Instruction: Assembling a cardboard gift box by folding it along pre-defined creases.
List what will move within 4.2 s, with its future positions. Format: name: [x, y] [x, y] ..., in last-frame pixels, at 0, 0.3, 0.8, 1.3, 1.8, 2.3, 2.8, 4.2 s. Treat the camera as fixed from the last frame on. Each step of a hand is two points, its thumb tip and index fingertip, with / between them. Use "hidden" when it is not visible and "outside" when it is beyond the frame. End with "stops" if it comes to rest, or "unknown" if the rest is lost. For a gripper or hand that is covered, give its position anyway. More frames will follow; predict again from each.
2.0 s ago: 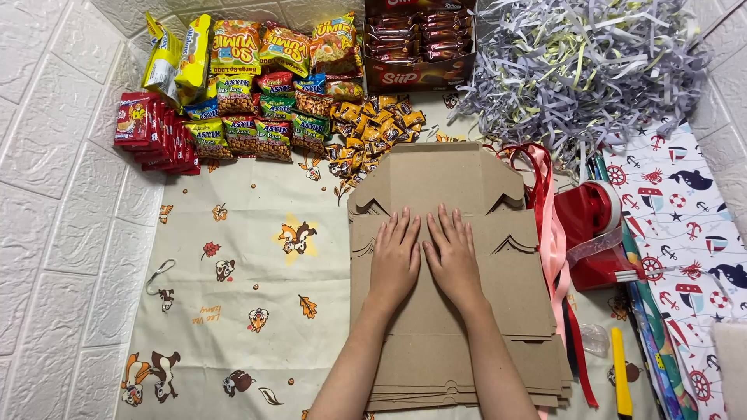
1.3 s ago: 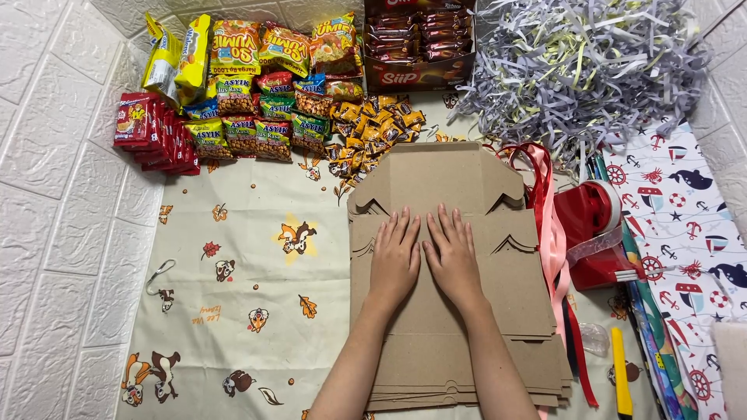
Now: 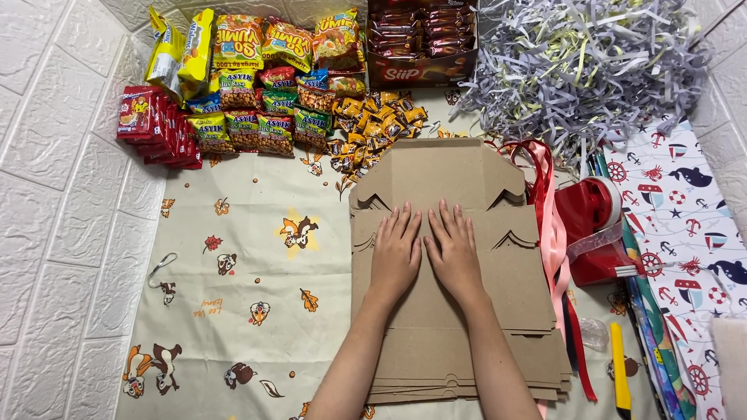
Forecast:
left hand: [418, 242]/[421, 213] [418, 242]/[421, 213] [418, 241]/[421, 212] [419, 242]/[420, 214] [418, 241]/[422, 216] [416, 250]/[419, 234] [410, 260]/[415, 240] [432, 255]/[416, 222]
right hand: [425, 238]/[428, 210] [426, 238]/[428, 210] [425, 240]/[428, 211] [423, 272]/[430, 230] [408, 291]/[425, 234] [414, 286]/[422, 232] [418, 277]/[420, 223] [501, 254]/[496, 229]

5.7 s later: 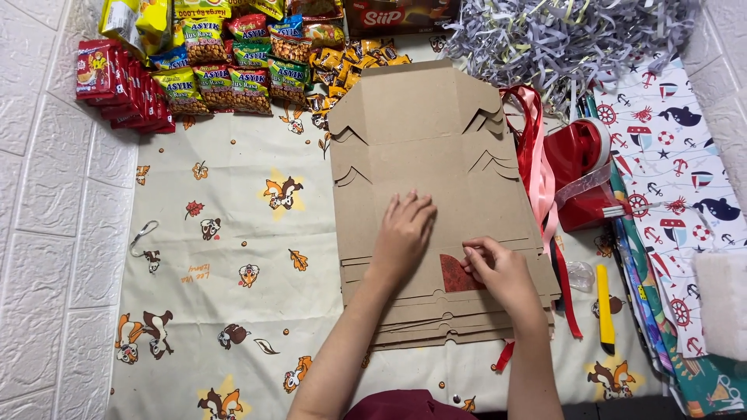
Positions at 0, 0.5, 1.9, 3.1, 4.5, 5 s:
flat cardboard box blank with red printed underside: [425, 184] [422, 185] [422, 188] [398, 172] stops
stack of flat brown cardboard box blanks: [439, 317] [439, 317] [435, 316] [412, 301] stops
left hand: [433, 219]/[435, 205] [463, 254]/[460, 214] [360, 197]/[356, 173] [328, 169]/[311, 159] [403, 211]/[391, 186] [442, 246]/[444, 240]
right hand: [467, 253]/[462, 249] [484, 249]/[480, 243] [457, 226]/[458, 203] [475, 199]/[484, 175] [482, 206]/[480, 196] [487, 203]/[484, 200]

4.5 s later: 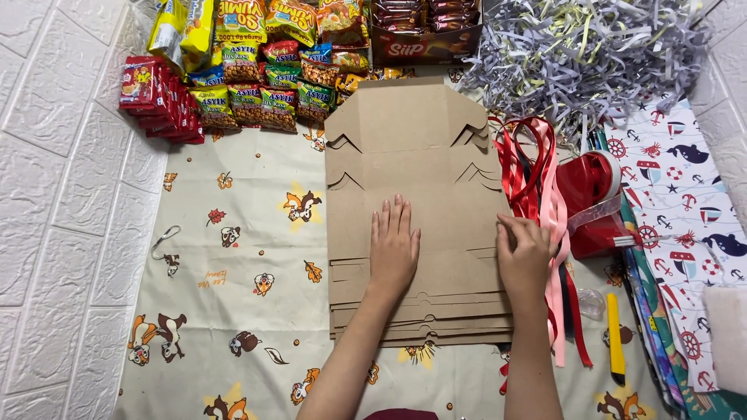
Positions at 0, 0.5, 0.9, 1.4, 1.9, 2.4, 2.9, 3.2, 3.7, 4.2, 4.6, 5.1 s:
left hand: [419, 229]/[409, 204] [458, 265]/[459, 259] [460, 270]/[475, 251] [452, 266]/[470, 249] [453, 266]/[470, 247] [403, 241]/[431, 213] [405, 244]/[427, 217] [439, 242]/[439, 215] [445, 255]/[440, 219] [445, 262]/[440, 226] stops
right hand: [498, 228]/[496, 218] [503, 225]/[500, 223] [511, 225]/[502, 220] [508, 223]/[499, 219] [513, 223]/[497, 217] [459, 231]/[460, 205] [419, 247]/[433, 213] [448, 239]/[441, 210] [475, 241]/[498, 212] [474, 244]/[493, 221] [478, 243]/[494, 220] [482, 242]/[498, 215]

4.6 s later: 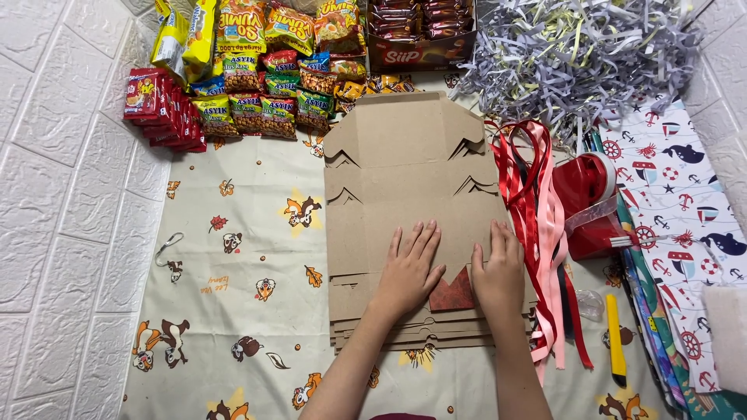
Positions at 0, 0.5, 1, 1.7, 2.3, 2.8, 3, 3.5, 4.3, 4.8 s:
left hand: [445, 267]/[439, 231] [444, 270]/[440, 233] [425, 250]/[423, 215] [426, 251]/[438, 221] [425, 245]/[432, 216] [365, 244]/[332, 222] [364, 248]/[337, 219] [422, 250]/[403, 223] [387, 229]/[390, 213] [407, 247]/[385, 223]
right hand: [477, 247]/[494, 224] [482, 246]/[497, 220] [427, 255]/[442, 222] [439, 237]/[445, 211] [433, 239]/[440, 213] [429, 236]/[446, 210] [428, 235]/[444, 209] [428, 237]/[444, 211] [430, 242]/[405, 226] [431, 243]/[406, 224]

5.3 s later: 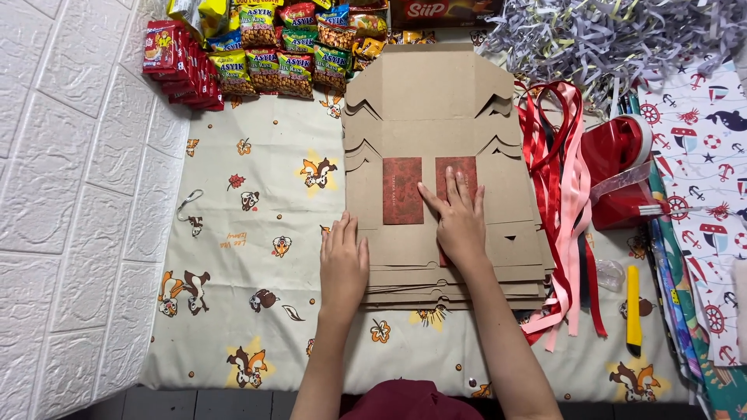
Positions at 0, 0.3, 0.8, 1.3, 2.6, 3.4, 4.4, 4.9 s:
left hand: [365, 241]/[356, 220] [361, 248]/[357, 232] [371, 259]/[360, 234] [379, 257]/[373, 252] [400, 250]/[388, 234] [431, 268]/[414, 226] [421, 211]/[412, 183] [438, 202]/[425, 172]
right hand: [445, 205]/[418, 185] [442, 200]/[415, 182] [455, 206]/[425, 186] [456, 206]/[425, 187] [459, 212]/[425, 190] [454, 214]/[427, 191] [447, 213]/[429, 179] [444, 209]/[442, 176]

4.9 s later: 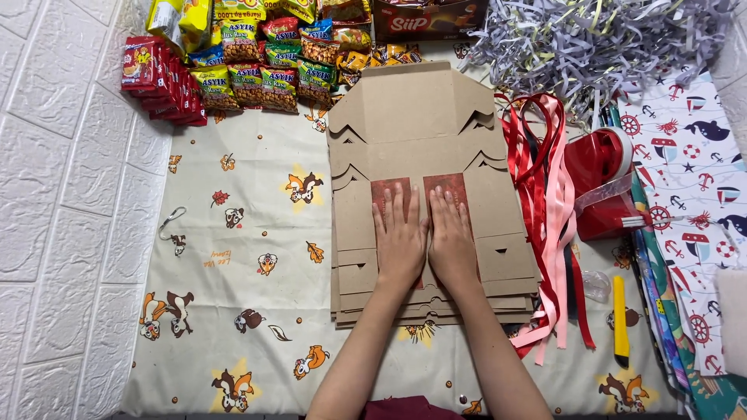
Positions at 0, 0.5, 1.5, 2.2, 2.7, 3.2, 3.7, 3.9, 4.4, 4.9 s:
left hand: [429, 218]/[415, 188] [428, 230]/[428, 201] [430, 231]/[430, 200] [428, 232]/[426, 199] [429, 231]/[426, 199] [431, 232]/[426, 200] [429, 232]/[426, 200] [428, 233]/[426, 200] [428, 233]/[426, 200] [395, 209]/[387, 184]
right hand: [434, 225]/[432, 192] [432, 235]/[427, 203] [478, 197]/[499, 158] [435, 190]/[446, 163] [442, 172]/[450, 150] [430, 179]/[443, 154] [431, 194]/[441, 166] [430, 193]/[440, 166] unknown

